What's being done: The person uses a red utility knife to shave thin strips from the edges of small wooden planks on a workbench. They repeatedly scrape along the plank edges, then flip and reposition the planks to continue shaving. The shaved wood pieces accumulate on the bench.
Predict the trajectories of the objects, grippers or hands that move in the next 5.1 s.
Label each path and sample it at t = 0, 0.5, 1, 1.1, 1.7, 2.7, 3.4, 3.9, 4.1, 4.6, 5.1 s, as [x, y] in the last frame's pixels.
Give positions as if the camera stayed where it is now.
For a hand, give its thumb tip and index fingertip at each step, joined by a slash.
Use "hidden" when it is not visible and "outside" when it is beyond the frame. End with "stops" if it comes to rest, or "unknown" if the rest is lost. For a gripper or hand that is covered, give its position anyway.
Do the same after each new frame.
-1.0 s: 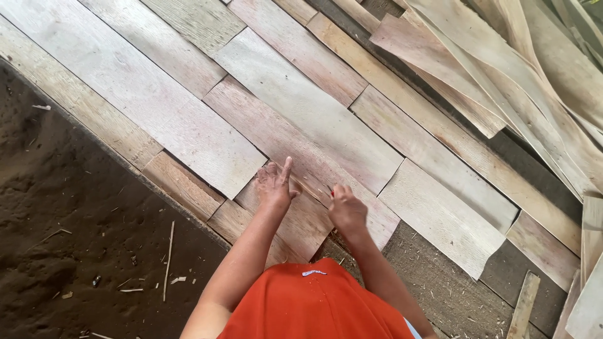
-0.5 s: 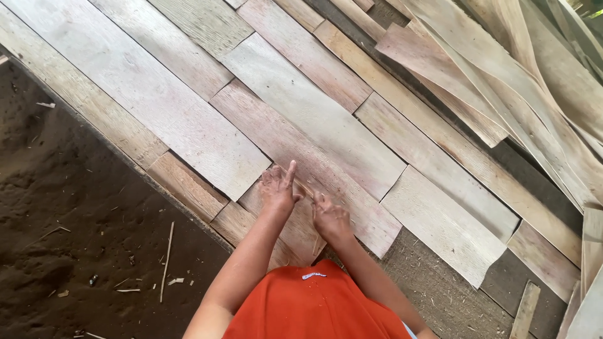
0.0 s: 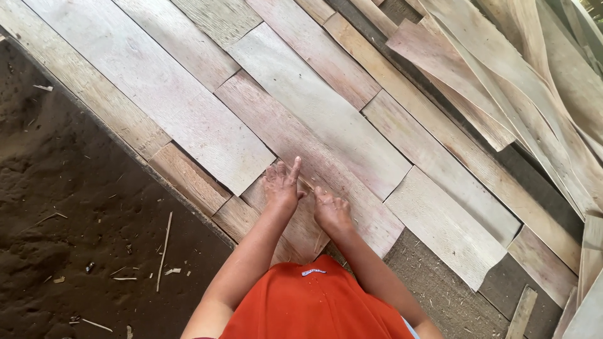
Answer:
red utility knife: [313, 189] [326, 198] [318, 197] [317, 195] [335, 210] [313, 236] [302, 260] [328, 244] [321, 240] [302, 241] [301, 239]
thin wood strip: [307, 186] [307, 186] [307, 186] [308, 188] [317, 216] hidden hidden hidden hidden hidden hidden
left hand: [303, 198]/[297, 161] [303, 197]/[297, 162] [302, 198]/[296, 161] [303, 197]/[293, 158] [304, 199]/[293, 161] [271, 216]/[275, 214] [274, 238]/[272, 233] [280, 239]/[272, 230] [279, 239]/[275, 226] [282, 238]/[276, 231] [278, 239]/[275, 235]
right hand: [318, 199]/[318, 199] [332, 213]/[330, 215] [319, 203]/[322, 198] [319, 202]/[321, 199] [327, 217]/[332, 214] [305, 244]/[311, 246] [297, 272]/[304, 263] [315, 247]/[326, 243] [316, 245]/[321, 243] [305, 249]/[304, 247] [307, 250]/[306, 247]

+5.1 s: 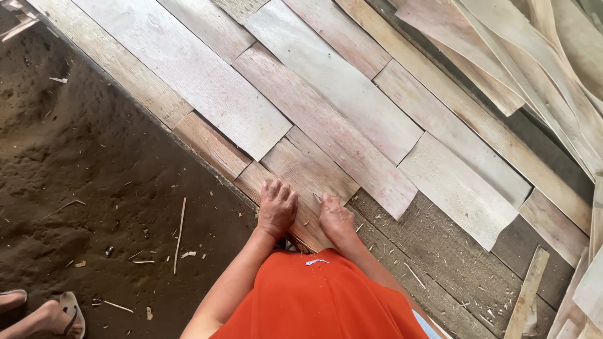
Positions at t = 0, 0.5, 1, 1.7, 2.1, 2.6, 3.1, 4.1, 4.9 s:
red utility knife: [319, 200] [322, 206] [327, 202] [348, 187] [382, 194] [383, 189] [380, 188] [324, 188] [321, 186]
left hand: [298, 199]/[294, 196] [295, 200]/[294, 196] [298, 199]/[294, 188] [318, 183]/[316, 168] [337, 173]/[338, 147] [336, 172]/[340, 148] [336, 175]/[340, 148] [311, 181]/[302, 158] [310, 180]/[302, 158]
right hand: [325, 210]/[324, 208] [321, 212]/[327, 209] [320, 214]/[327, 207] [345, 192]/[347, 187] [348, 163]/[352, 147] [351, 161]/[350, 145] [346, 159]/[349, 147] [323, 192]/[327, 190] [322, 192]/[324, 191]

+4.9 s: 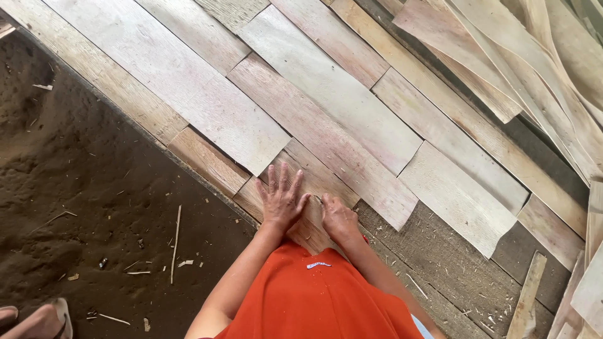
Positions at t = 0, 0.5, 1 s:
red utility knife: [320, 201] [322, 216] [336, 226]
right hand: [322, 207]/[324, 206] [316, 227]/[322, 224] [334, 238]/[334, 237]

